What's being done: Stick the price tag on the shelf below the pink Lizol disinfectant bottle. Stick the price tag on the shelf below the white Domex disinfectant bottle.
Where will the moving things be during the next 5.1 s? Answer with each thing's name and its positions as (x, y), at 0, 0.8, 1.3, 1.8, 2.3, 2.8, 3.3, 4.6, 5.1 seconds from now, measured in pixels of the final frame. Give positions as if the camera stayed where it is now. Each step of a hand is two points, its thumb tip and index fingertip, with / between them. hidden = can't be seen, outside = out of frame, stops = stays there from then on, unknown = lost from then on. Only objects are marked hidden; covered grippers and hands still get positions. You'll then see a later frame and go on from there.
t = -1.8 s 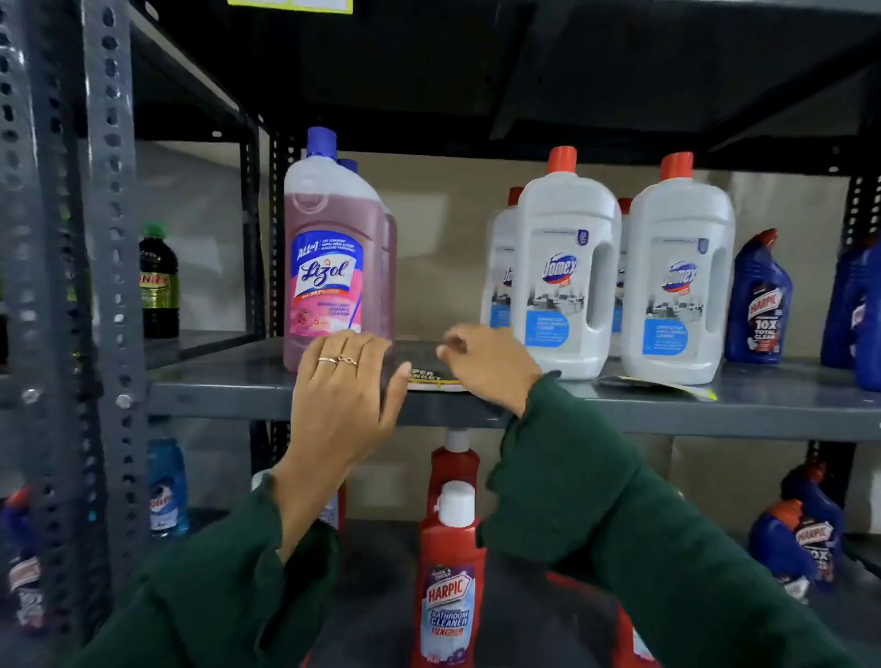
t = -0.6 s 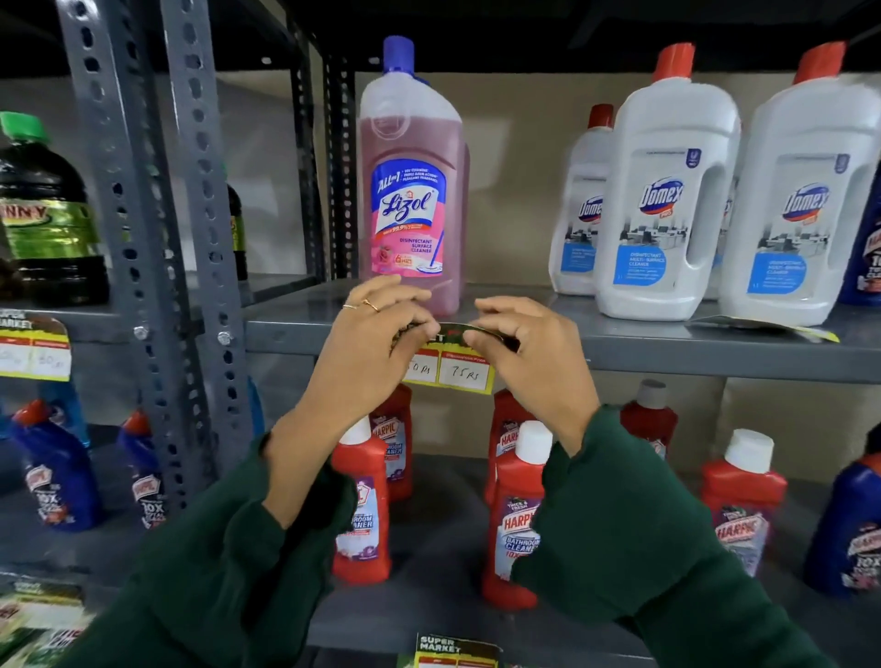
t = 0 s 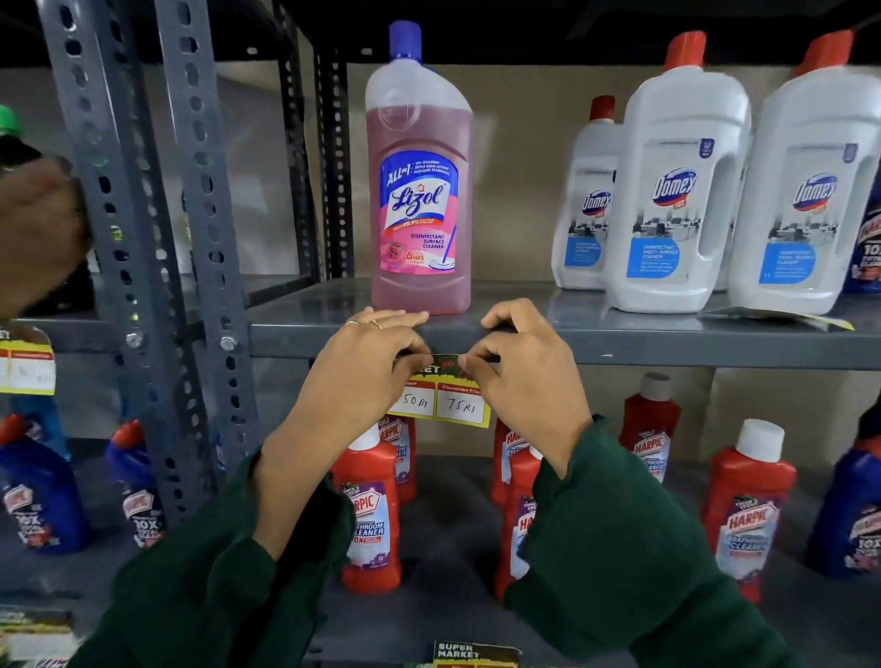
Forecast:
yellow price tag marked 150/75: (440, 393) (445, 364) (442, 364) (443, 362) (435, 364) stops
yellow price tag marked 200/150: (778, 318) (778, 318) (778, 318) (778, 318) (764, 320) (750, 322) (745, 321) (790, 306) (791, 378)
left hand: (424, 354)/(428, 349) (426, 327)/(418, 333) (425, 314)/(431, 310) (413, 310)/(429, 307) (721, 303)/(674, 313) (735, 333)/(697, 336) (749, 332)/(694, 329) (762, 288)/(743, 273) (801, 347)/(784, 342)
right hand: (466, 354)/(475, 359) (459, 327)/(480, 315) (463, 319)/(468, 321) (500, 325)/(477, 316) (775, 261)/(752, 257) (808, 317)/(825, 302) (786, 312)/(816, 290) (839, 313)/(865, 268) (842, 349)/(817, 345)

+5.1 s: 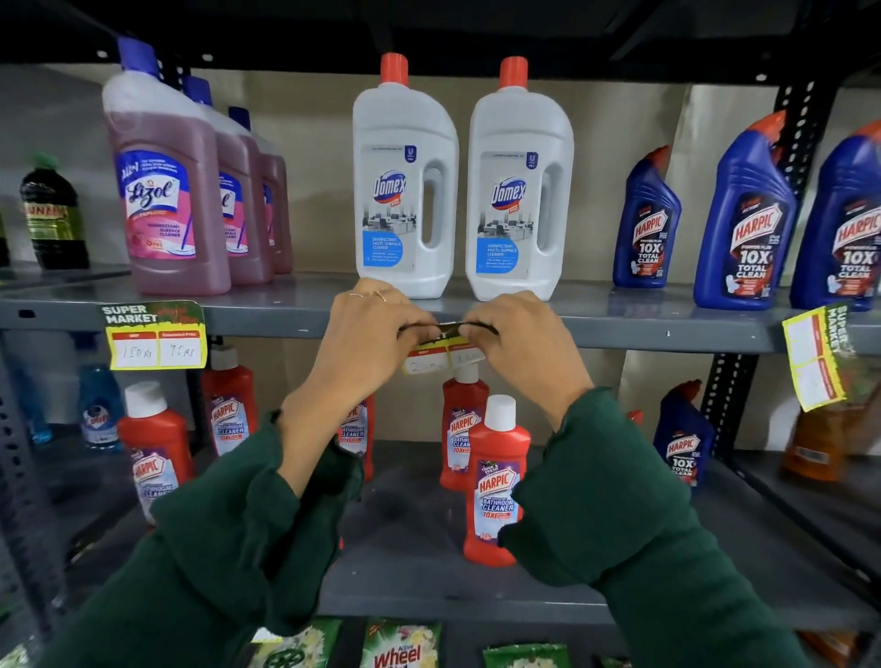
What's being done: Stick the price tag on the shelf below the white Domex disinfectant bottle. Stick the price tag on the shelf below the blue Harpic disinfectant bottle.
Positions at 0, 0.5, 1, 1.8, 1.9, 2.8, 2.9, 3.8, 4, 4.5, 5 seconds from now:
yellow price tag marked 120/100: (819, 357) (819, 357) (819, 357) (819, 357) (819, 357) (819, 357) (819, 357) (807, 354) (818, 352) (839, 377) (823, 379)
left hand: (435, 322)/(433, 319) (436, 330)/(434, 327) (439, 318)/(429, 324) (438, 311)/(443, 301) (433, 310)/(440, 299) (423, 268)/(446, 257) (504, 265)/(518, 250) (755, 322)/(730, 319) (759, 321)/(732, 319) (840, 342)/(806, 340) (806, 349)/(796, 346)
right hand: (466, 324)/(465, 322) (462, 331)/(468, 334) (461, 318)/(474, 325) (441, 306)/(477, 335) (444, 304)/(476, 333) (534, 296)/(521, 289) (598, 293)/(581, 280) (818, 354)/(852, 344) (841, 358)/(856, 347) (867, 352)/(846, 343) (844, 349)/(843, 349)

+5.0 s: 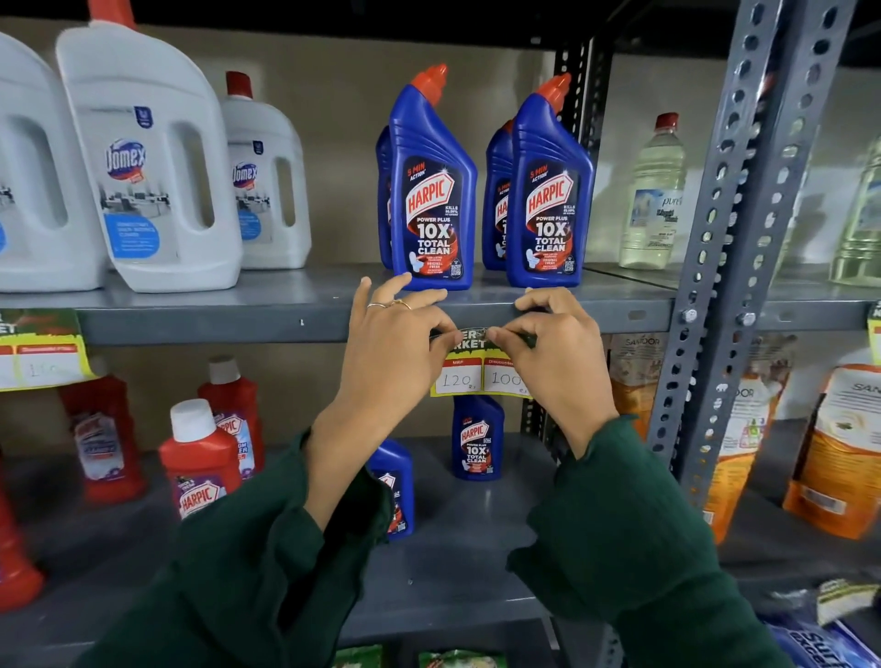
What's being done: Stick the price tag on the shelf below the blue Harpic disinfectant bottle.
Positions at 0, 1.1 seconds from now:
yellow price tag marked 120/100: (482, 364) (481, 342)
left hand: (455, 332)/(452, 329) (465, 293)/(451, 297)
right hand: (494, 330)/(504, 330) (481, 298)/(506, 293)

